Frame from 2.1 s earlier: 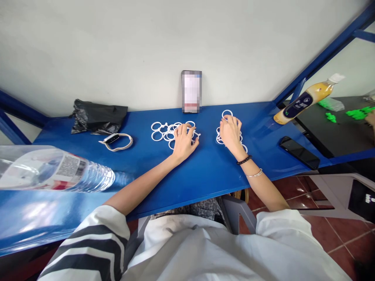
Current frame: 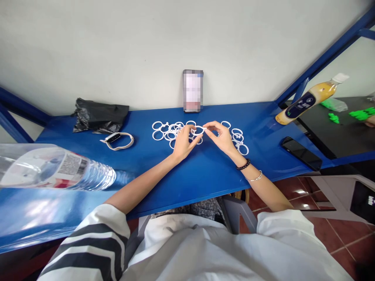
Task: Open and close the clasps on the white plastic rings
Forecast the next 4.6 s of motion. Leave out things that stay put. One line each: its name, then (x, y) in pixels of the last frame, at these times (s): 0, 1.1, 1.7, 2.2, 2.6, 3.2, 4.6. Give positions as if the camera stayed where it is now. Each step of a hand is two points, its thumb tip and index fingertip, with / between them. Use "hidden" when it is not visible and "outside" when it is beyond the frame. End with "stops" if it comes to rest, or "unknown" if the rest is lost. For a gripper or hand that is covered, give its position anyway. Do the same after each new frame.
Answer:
white plastic clasp ring: (226, 125) (226, 125) (226, 125) (226, 125) (224, 125) (205, 129) (201, 138)
left hand: (201, 134)/(196, 129) (207, 141)/(200, 130) (199, 135)/(198, 125) (193, 136)/(196, 125) (194, 135)/(197, 126) (200, 137)/(201, 124) (203, 142)/(202, 133)
right hand: (205, 129)/(203, 127) (205, 133)/(204, 132) (205, 127)/(201, 127) (219, 127)/(220, 126) (225, 127)/(219, 128) (206, 130)/(206, 126) (203, 135)/(199, 136)

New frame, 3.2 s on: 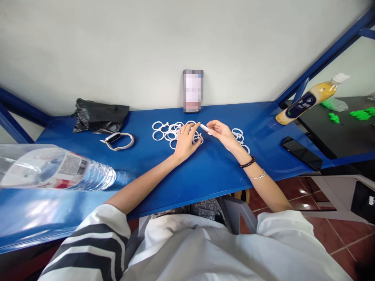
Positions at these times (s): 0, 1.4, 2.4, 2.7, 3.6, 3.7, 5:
white plastic clasp ring: (206, 129) (202, 138) (201, 136) (200, 135) (198, 130) (198, 130) (198, 135)
left hand: (201, 137)/(201, 124) (204, 142)/(202, 133) (202, 141)/(201, 132) (200, 139)/(199, 127) (200, 133)/(196, 126) (198, 132)/(198, 128) (207, 139)/(201, 131)
right hand: (207, 130)/(207, 126) (203, 135)/(200, 136) (200, 137)/(197, 138) (202, 136)/(198, 133) (204, 128)/(203, 130) stops

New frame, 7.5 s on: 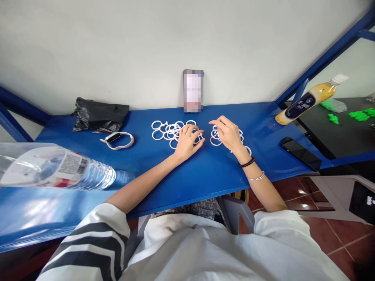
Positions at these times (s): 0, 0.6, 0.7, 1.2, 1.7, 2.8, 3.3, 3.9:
white plastic clasp ring: (216, 129) (209, 131) (208, 132) (201, 129) (200, 126) (199, 132) stops
left hand: (203, 138)/(204, 133) (207, 140)/(205, 129) (205, 138)/(203, 131) (201, 133)/(198, 123) (200, 134)/(200, 132) (202, 135)/(200, 131) (204, 137)/(203, 129) (204, 138)/(205, 132)
right hand: (218, 124)/(208, 124) (209, 126)/(202, 127) (208, 126)/(200, 126) (206, 129)/(204, 134) (201, 136)/(196, 136) (206, 128)/(203, 127) (207, 127)/(203, 129) (206, 130)/(206, 132)

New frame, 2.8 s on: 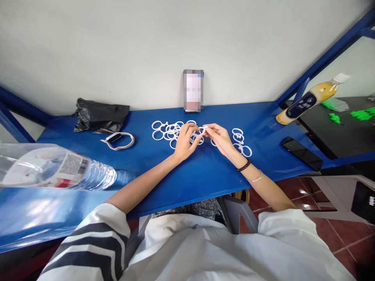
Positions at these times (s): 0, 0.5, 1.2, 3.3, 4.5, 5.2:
right hand: (206, 128)/(204, 127) (208, 127)/(204, 129) (206, 130)/(206, 133) (203, 173)/(194, 164) (220, 135)/(216, 134) (207, 124)/(207, 127)

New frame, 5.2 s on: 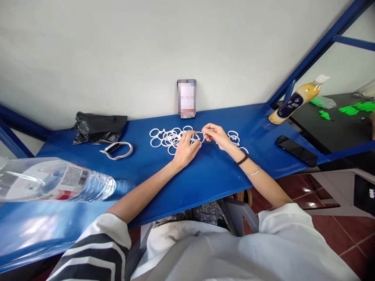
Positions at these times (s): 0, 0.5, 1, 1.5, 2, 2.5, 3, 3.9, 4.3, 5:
white plastic clasp ring: hidden hidden hidden hidden hidden hidden hidden (223, 145) (222, 144) (205, 141)
left hand: (200, 142)/(199, 145) (198, 140)/(195, 131) (201, 140)/(194, 129) (201, 141)/(194, 130) (201, 141)/(193, 131) (203, 143)/(196, 137) (205, 145)/(199, 136) (193, 139)/(194, 131) (189, 140)/(193, 130) (196, 139)/(197, 134)
right hand: (202, 128)/(203, 132) (200, 136)/(201, 134) (201, 136)/(199, 133) (202, 134)/(199, 133) (202, 134)/(199, 134) (203, 135)/(199, 135) (202, 135)/(200, 137) (214, 136)/(205, 133) (222, 143)/(214, 141) (207, 136)/(203, 135)

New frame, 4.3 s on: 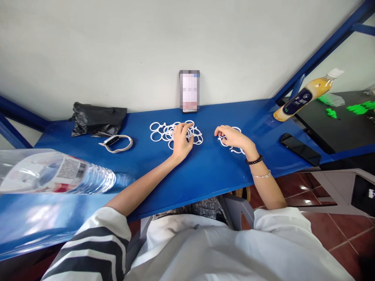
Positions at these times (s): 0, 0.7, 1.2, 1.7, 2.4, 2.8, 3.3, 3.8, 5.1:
white plastic clasp ring: (224, 140) (207, 137) (201, 134) (200, 134) (198, 134) (200, 136) (198, 139) stops
left hand: (190, 135)/(194, 125) (198, 134)/(198, 129) (199, 134)/(199, 136) (205, 139)/(201, 130) (204, 138)/(200, 128) (207, 137)/(203, 136) (202, 136)/(196, 143) (201, 137)/(196, 142) (198, 140)/(194, 132)
right hand: (224, 139)/(216, 137) (209, 132)/(204, 130) (205, 133)/(202, 129) (206, 132)/(204, 130) (206, 132)/(202, 129) (207, 130)/(205, 132) (202, 133)/(206, 143) (202, 132)/(204, 143) (228, 124)/(230, 125)

